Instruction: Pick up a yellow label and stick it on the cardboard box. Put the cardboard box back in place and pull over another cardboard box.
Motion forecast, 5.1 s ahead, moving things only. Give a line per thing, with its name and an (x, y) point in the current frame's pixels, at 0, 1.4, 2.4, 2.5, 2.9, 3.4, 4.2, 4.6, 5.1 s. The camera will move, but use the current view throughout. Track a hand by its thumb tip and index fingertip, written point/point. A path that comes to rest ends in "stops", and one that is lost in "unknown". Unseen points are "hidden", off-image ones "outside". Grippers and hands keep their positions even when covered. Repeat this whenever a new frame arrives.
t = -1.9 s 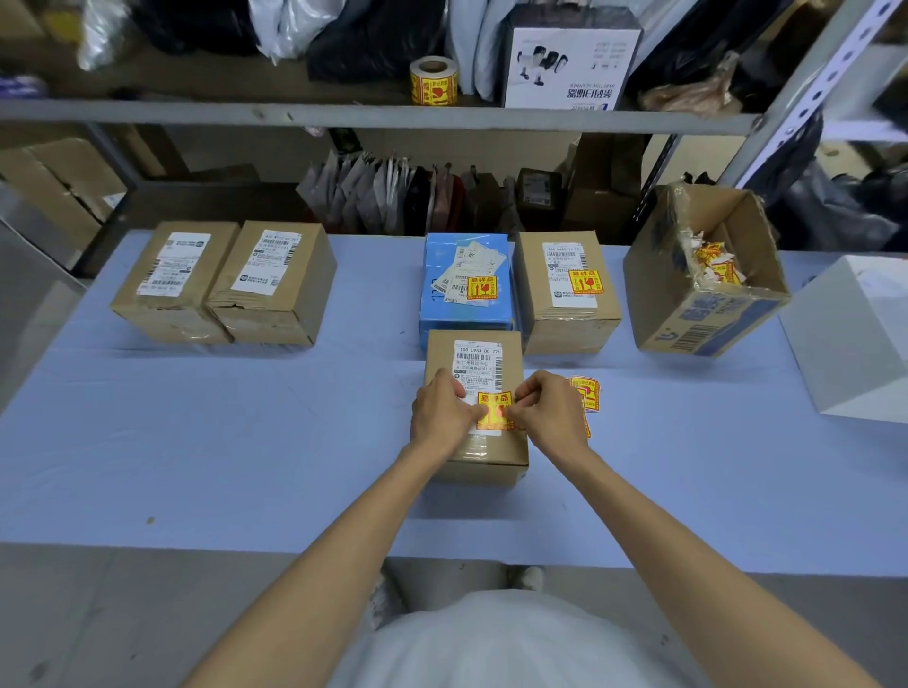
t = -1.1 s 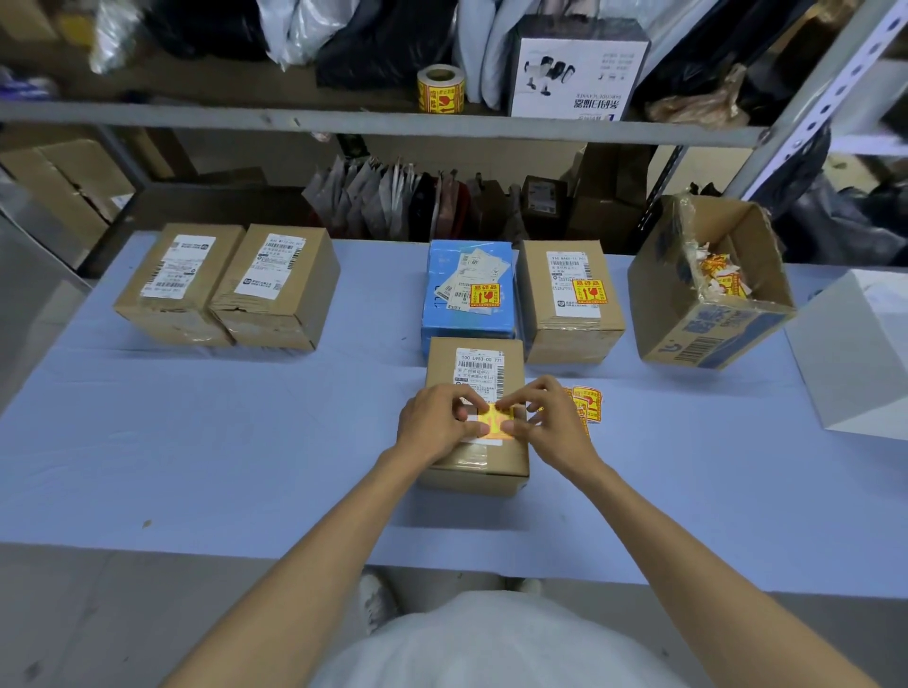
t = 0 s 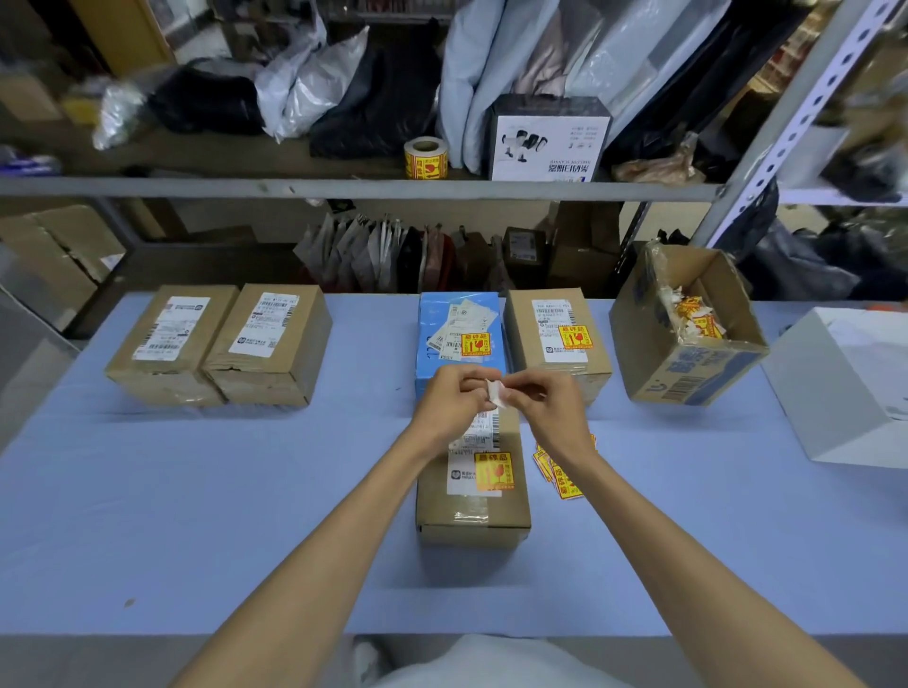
brown cardboard box: (472, 468) (472, 468) (472, 468) (472, 468) (472, 468) (479, 459) (361, 465) (353, 404) (367, 334)
yellow fragile label: (494, 471) (494, 471) (494, 471) (494, 471) (494, 471) (494, 471) (375, 474) (366, 410) (380, 331)
white label backing paper: (495, 393) (537, 352) (691, 293) (700, 288) hidden hidden hidden hidden hidden
left hand: (487, 396)/(500, 376) (537, 354)/(524, 344) (665, 307)/(679, 287) (671, 293)/(683, 280) (690, 276)/(689, 267) (513, 389)/(509, 372) (324, 510)/(310, 449) (313, 431)/(300, 387) (335, 343)/(326, 321)
right hand: (503, 390)/(496, 382) (541, 355)/(550, 343) (699, 303)/(699, 298) (719, 296)/(714, 290) (745, 267)/(725, 261) (545, 394)/(547, 398) (367, 475)/(395, 444) (350, 435)/(367, 404) (375, 341)/(385, 332)

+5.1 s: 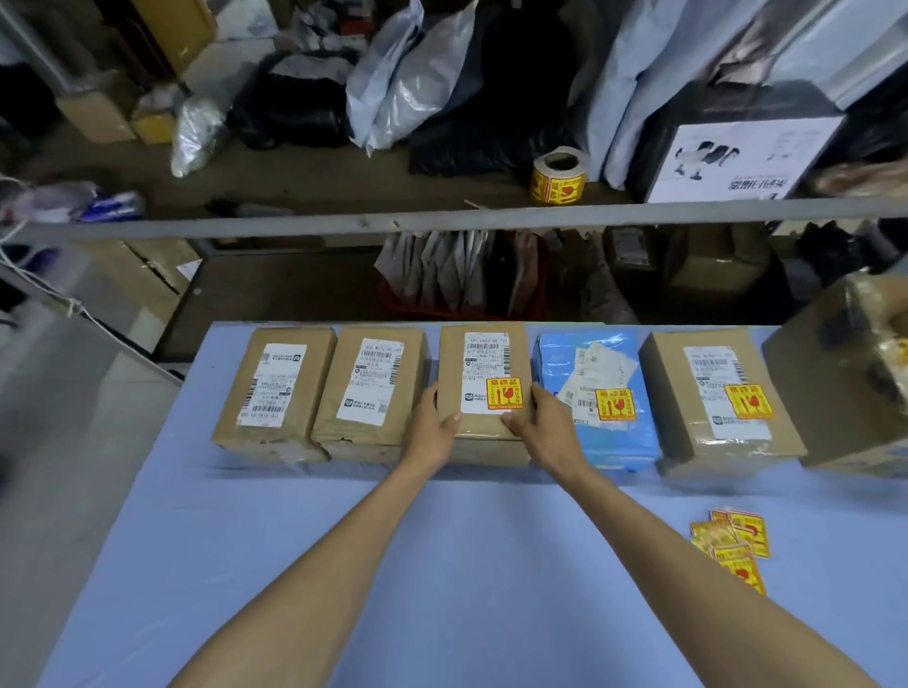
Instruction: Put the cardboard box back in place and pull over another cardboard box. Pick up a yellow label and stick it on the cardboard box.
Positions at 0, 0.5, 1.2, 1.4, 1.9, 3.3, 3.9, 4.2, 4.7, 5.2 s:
brown cardboard box: (372, 392) (372, 389) (383, 417) (379, 444) (427, 551) (659, 582) (659, 580) (661, 580) (683, 608) (683, 608)
yellow fragile label: hidden hidden hidden hidden hidden (794, 621) (754, 584) (742, 576) (758, 585) (710, 553)
left hand: (458, 413)/(443, 381) (430, 395)/(419, 370) (357, 444)/(333, 404) (352, 478)/(324, 439) (401, 597)/(376, 542) (644, 621)/(591, 539) (637, 605)/(596, 537) (635, 605)/(592, 537) (770, 591)/(750, 557) (675, 525)/(676, 519)
right hand: (505, 412)/(514, 397) (504, 409)/(507, 373) (377, 451)/(421, 405) (375, 484)/(414, 437) (441, 616)/(461, 541) (687, 610)/(704, 552) (737, 594)/(743, 568) (748, 608)/(748, 603) (735, 549)/(729, 539) (700, 522)/(703, 516)

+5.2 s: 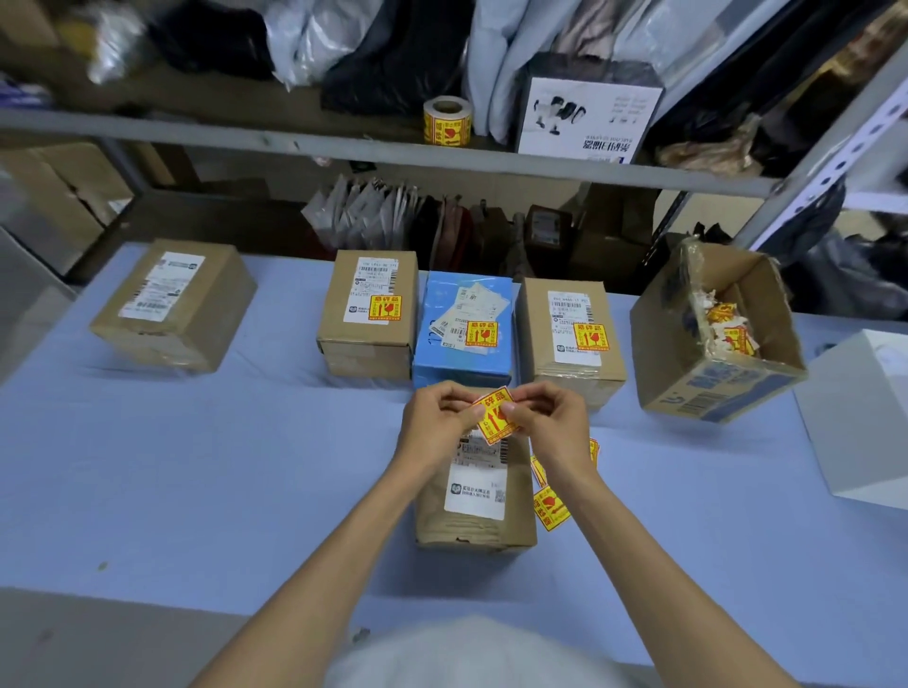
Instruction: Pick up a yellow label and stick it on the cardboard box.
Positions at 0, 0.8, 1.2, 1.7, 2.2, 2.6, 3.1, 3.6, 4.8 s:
yellow fragile label: (495, 416) (501, 411) (500, 405) (502, 402) (485, 398) stops
left hand: (483, 405)/(482, 398) (491, 394)/(489, 394) (479, 396)/(480, 399) (478, 407)/(482, 411) (477, 401)/(484, 403) (478, 389)/(486, 397) (478, 395)/(489, 398) (481, 392)/(486, 401) (488, 381)/(486, 402)
right hand: (503, 404)/(507, 398) (498, 396)/(500, 384) (496, 402)/(509, 379) (499, 400)/(514, 382) (491, 398)/(484, 396) (491, 396)/(483, 389) (493, 395)/(484, 389) (488, 396)/(484, 391) (485, 389)/(481, 396)

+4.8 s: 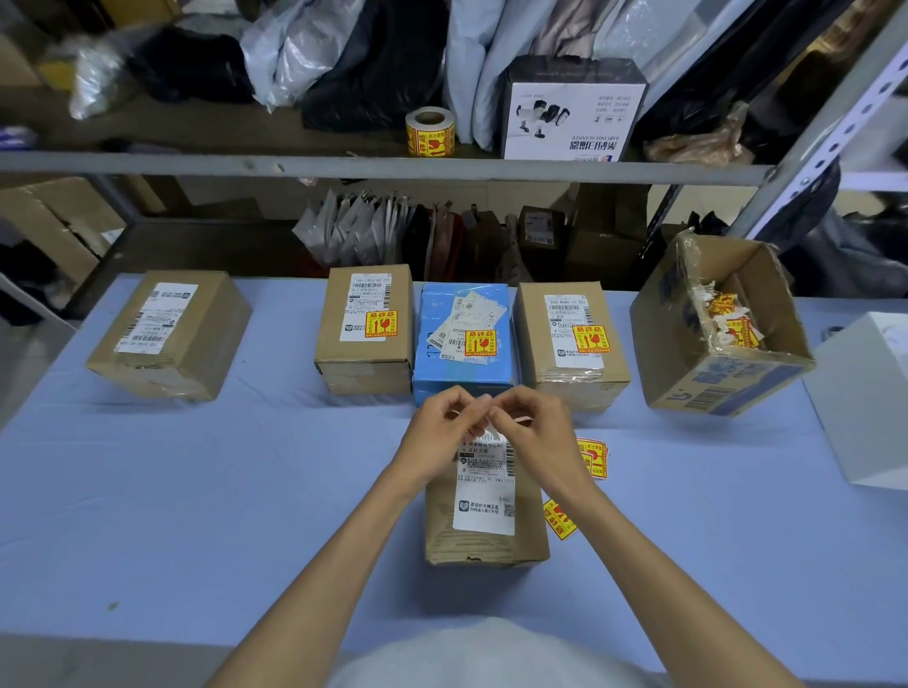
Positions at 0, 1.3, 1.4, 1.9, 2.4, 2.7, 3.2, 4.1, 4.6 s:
yellow fragile label: (491, 414) (487, 401) (490, 396) (483, 415) (471, 417) (469, 409) (480, 424) (493, 440) (497, 469)
left hand: (489, 396)/(488, 416) (460, 405)/(459, 409) (444, 406)/(448, 405) (418, 419)/(437, 426) (463, 396)/(468, 412) (458, 401)/(457, 400) (455, 412)/(448, 418) (475, 421)/(471, 424) (484, 458)/(471, 453)
right hand: (486, 404)/(483, 411) (512, 394)/(507, 398) (519, 394)/(515, 395) (511, 406)/(507, 410) (484, 429)/(484, 428) (503, 429)/(505, 418) (499, 434)/(514, 413) (515, 431)/(518, 415) (519, 459)/(521, 452)

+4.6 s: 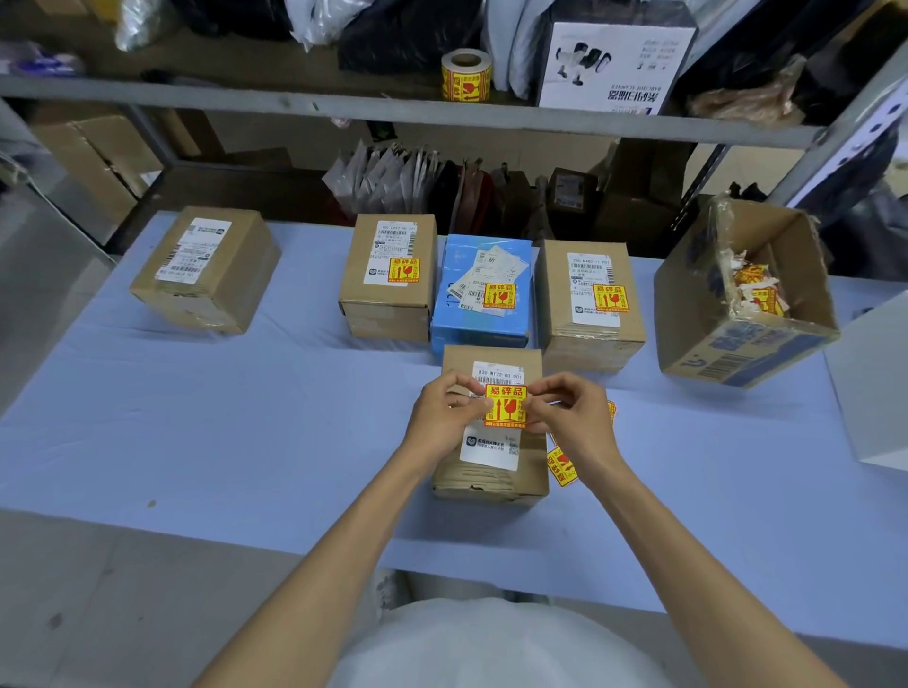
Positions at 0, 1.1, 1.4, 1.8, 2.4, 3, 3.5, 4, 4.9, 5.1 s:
yellow fragile label: (505, 406) (508, 433) stops
white label backing paper: hidden hidden hidden hidden hidden (477, 375) (520, 376) (553, 348) (674, 336) (725, 314)
left hand: (493, 396)/(481, 392) (495, 427)/(482, 421) (496, 429)/(476, 417) (494, 431)/(498, 420) (501, 439)/(498, 421) (485, 387)/(511, 371) (520, 370)/(525, 369) (552, 340)/(557, 351) (679, 336)/(675, 325) (723, 310)/(719, 312)
right hand: (527, 400)/(530, 394) (539, 427)/(531, 420) (526, 428)/(531, 416) (534, 428)/(532, 421) (510, 437)/(509, 422) (496, 389)/(480, 369) (524, 370)/(523, 362) (554, 347)/(559, 338) (681, 341)/(678, 337) (732, 310)/(730, 307)

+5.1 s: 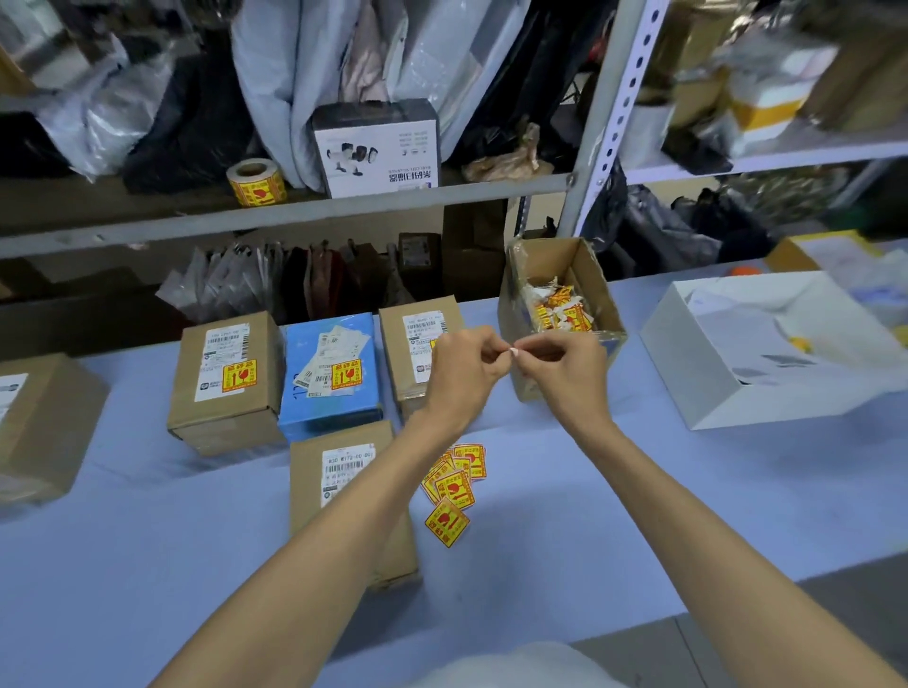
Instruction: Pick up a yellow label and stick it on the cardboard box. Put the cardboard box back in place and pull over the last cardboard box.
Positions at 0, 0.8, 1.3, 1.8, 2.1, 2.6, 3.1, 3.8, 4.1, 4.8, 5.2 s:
brown cardboard box: (352, 505) (352, 505) (352, 505) (357, 509) (350, 520) (161, 580) (84, 460) (127, 391) (126, 397) stops
brown cardboard box: (31, 426) (31, 426) (31, 426) (31, 426) (31, 426) (31, 426) (31, 426) (31, 426) (31, 426) outside outside
yellow fragile label: (376, 519) (376, 519) (376, 519) (371, 512) (366, 523) (165, 585) (79, 452) (118, 388) (116, 398) (108, 399) (108, 399)
white label backing paper: (512, 350) (551, 283) hidden hidden hidden hidden hidden hidden hidden hidden hidden
left hand: (509, 348)/(509, 350) (524, 281)/(542, 277) (487, 309)/(489, 296) (335, 483)/(311, 448) (318, 565)/(284, 524) (101, 626)/(68, 597) (16, 494)/outside (79, 417)/(66, 391) (74, 421)/(63, 395) outside outside
right hand: (515, 347)/(514, 343) (564, 283)/(561, 268) (523, 299)/(515, 282) (385, 487)/(392, 466) (361, 529)/(376, 474) (139, 603)/(185, 535) (75, 462)/(89, 440) (135, 386)/(127, 393) (126, 402)/(131, 383) outside/(11, 410) outside

